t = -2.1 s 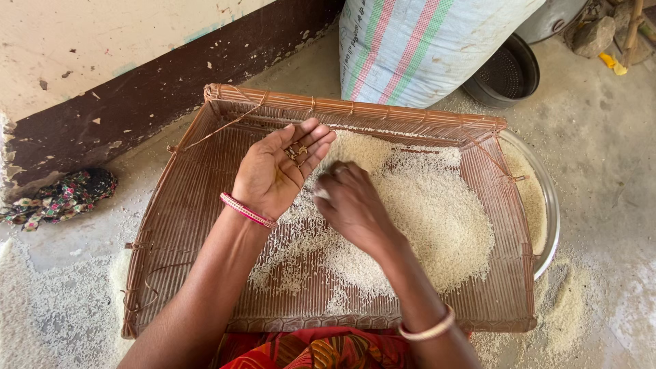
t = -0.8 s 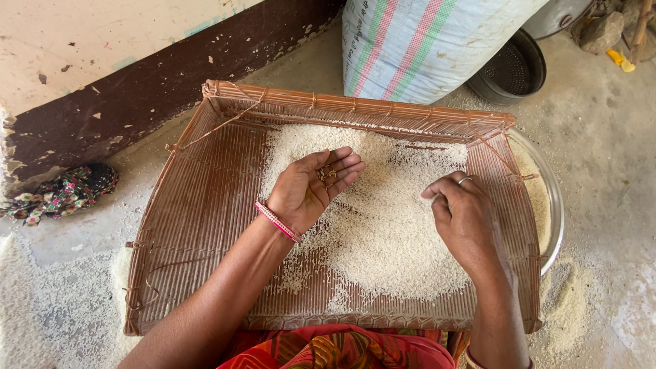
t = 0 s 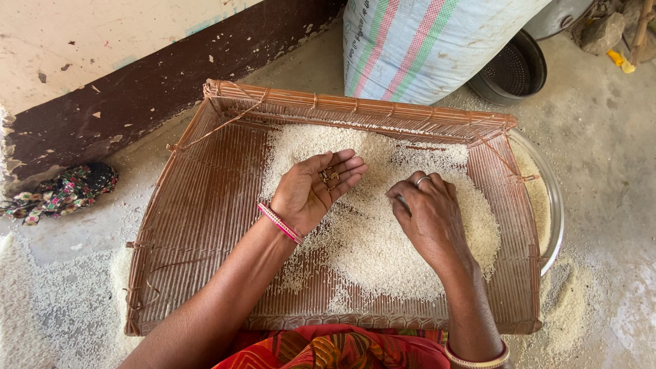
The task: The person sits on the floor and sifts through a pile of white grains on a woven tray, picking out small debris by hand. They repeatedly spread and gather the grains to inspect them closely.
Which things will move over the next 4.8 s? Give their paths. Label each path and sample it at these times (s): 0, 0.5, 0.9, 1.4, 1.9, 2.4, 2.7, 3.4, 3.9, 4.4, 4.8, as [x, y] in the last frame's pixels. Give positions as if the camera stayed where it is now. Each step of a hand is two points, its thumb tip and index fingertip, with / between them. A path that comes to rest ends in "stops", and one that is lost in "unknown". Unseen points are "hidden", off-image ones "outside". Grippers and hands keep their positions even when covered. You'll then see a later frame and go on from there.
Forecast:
small brown debris bits: [329, 176] [346, 193] [301, 150] [296, 139] [296, 144] [310, 157] [307, 156] [303, 154] [306, 157] stops
pile of white grains: [398, 220] [396, 226] [394, 220] [404, 215] [403, 215] [400, 219] [399, 220] [412, 219] [399, 222] [397, 224] [412, 220]
left hand: [326, 154]/[349, 156] [344, 171]/[369, 173] [291, 125]/[316, 123] [284, 114]/[311, 111] [283, 116]/[310, 115] [301, 133]/[327, 132] [299, 130]/[325, 130] [295, 129]/[321, 128] [300, 133]/[324, 133] stops
right hand: [394, 206]/[393, 199] [381, 197]/[384, 188] [385, 189]/[384, 169] [337, 188]/[324, 180] [280, 205]/[278, 192] [445, 226]/[444, 211] [447, 207]/[443, 200] [323, 202]/[325, 186] [475, 206]/[454, 198] [423, 198]/[414, 186] [346, 236]/[346, 228]

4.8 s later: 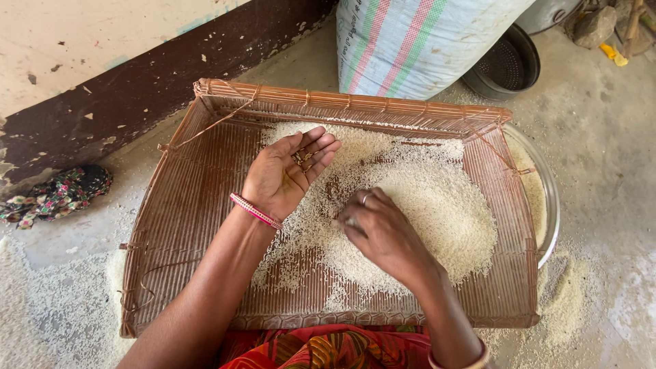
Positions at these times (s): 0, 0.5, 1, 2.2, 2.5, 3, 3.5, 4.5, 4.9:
small brown debris bits: [301, 158] [306, 160] [308, 159] [279, 136] [297, 147] [300, 150] [264, 134] [289, 150] [303, 163]
pile of white grains: [410, 215] [403, 218] [401, 217] [401, 206] [392, 212] stops
left hand: [295, 133]/[318, 132] [298, 135]/[322, 134] [302, 135]/[325, 136] [267, 112]/[291, 107] [286, 120]/[311, 118] [290, 127]/[315, 126] [251, 108]/[275, 102] [279, 126]/[303, 121] [295, 140]/[318, 139]
right hand: [344, 233]/[344, 225] [474, 209]/[462, 199] [461, 211]/[448, 205] [336, 235]/[332, 219] [454, 201]/[433, 191] [459, 194]/[453, 185] [405, 180]/[403, 160] [397, 196]/[392, 188] [368, 198]/[365, 189]

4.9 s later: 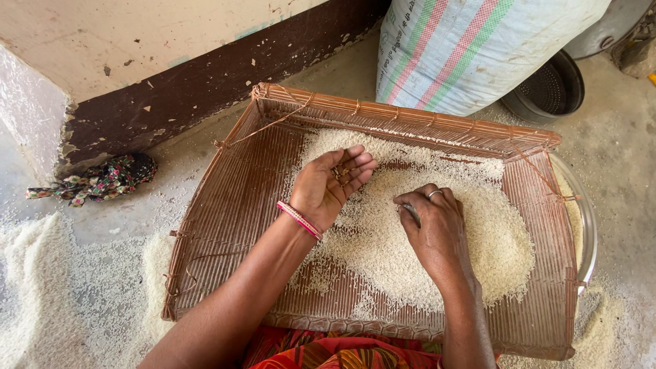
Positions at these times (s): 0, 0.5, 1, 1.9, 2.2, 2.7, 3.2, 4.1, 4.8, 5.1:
small brown debris bits: [341, 173] [350, 183] [354, 187] [317, 154] [313, 150] [316, 153] [322, 158] [301, 149] [301, 147] [320, 160]
pile of white grains: [422, 232] [417, 232] [424, 233] [434, 230] [434, 232] [433, 237] [423, 234] [436, 235] stops
left hand: [336, 151]/[358, 152] [347, 161]/[371, 163] [351, 161]/[368, 170] [301, 126]/[313, 136] [298, 123]/[308, 133] [298, 126]/[310, 135] [308, 132]/[320, 139] [286, 121]/[296, 129] [283, 118]/[295, 126] [307, 131]/[319, 139]
right hand: [401, 213]/[398, 204] [405, 205]/[406, 197] [403, 199]/[401, 186] [383, 163]/[369, 149] [343, 159]/[343, 138] [374, 225]/[361, 215] [497, 190]/[482, 182] [354, 162]/[356, 152] [297, 218]/[299, 205] [393, 198]/[398, 180]

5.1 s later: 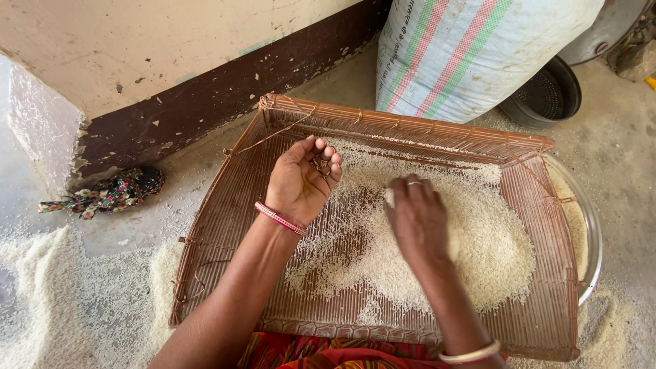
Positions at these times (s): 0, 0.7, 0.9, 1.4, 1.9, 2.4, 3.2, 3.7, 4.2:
small brown debris bits: [321, 165] [319, 163] [316, 160] [310, 156] [331, 173] [364, 202] stops
left hand: [308, 137]/[319, 144] [304, 137]/[316, 143] [298, 134]/[311, 141] [294, 128]/[303, 137] [315, 148]/[327, 155] [361, 181]/[371, 189] stops
right hand: [394, 201]/[398, 183] [446, 192]/[447, 179] [427, 187]/[425, 176] [298, 186]/[305, 163] [363, 227]/[359, 218] [433, 244]/[428, 231] [424, 247]/[421, 233] [428, 245]/[428, 235] [455, 234]/[454, 227]

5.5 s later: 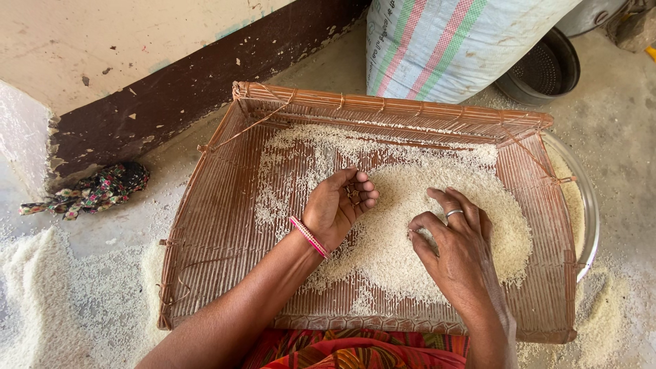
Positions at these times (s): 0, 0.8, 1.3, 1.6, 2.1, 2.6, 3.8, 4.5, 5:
pile of white grains: [418, 228] [441, 228] [441, 228] [441, 228] [441, 228] [441, 228] [408, 226] [421, 229] [427, 227]
left hand: [349, 172]/[361, 179] [350, 160]/[374, 166] [397, 188]/[412, 214] [400, 191]/[419, 222] [419, 225]/[430, 229] [381, 170]/[393, 172] [308, 139]/[299, 123] [343, 140]/[346, 128] [355, 161]/[351, 132]
right hand: [410, 241]/[415, 233] [396, 208]/[397, 200] [373, 231]/[369, 212] [380, 230]/[378, 213] [388, 223]/[385, 214] [375, 238]/[366, 234] [508, 178]/[500, 168] [495, 189]/[490, 178] [407, 175]/[410, 161]

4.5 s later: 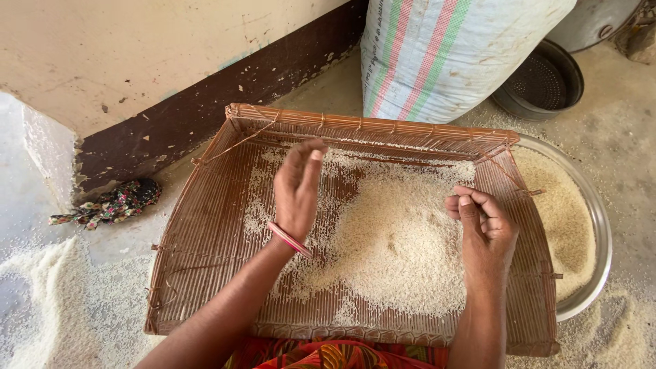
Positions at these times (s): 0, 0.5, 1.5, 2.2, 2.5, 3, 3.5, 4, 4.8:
pile of white grains: [400, 238] [408, 236] [422, 241] [413, 240] [410, 238] [421, 232] [401, 228] [399, 229] [407, 231]
left hand: [315, 154]/[320, 143] [332, 173]/[326, 147] [315, 173]/[325, 164] [338, 177]/[346, 172] [352, 181]/[361, 173] [357, 184]/[365, 174] [344, 196]/[356, 180] [337, 169]/[345, 162] [325, 160]/[347, 163]
right hand: [462, 198]/[457, 187] [379, 185]/[383, 172] [341, 246]/[342, 233] [471, 239]/[492, 221] [443, 239]/[475, 217] [357, 209]/[379, 177] [460, 223]/[446, 198] [458, 238]/[439, 224] [405, 210]/[394, 200]

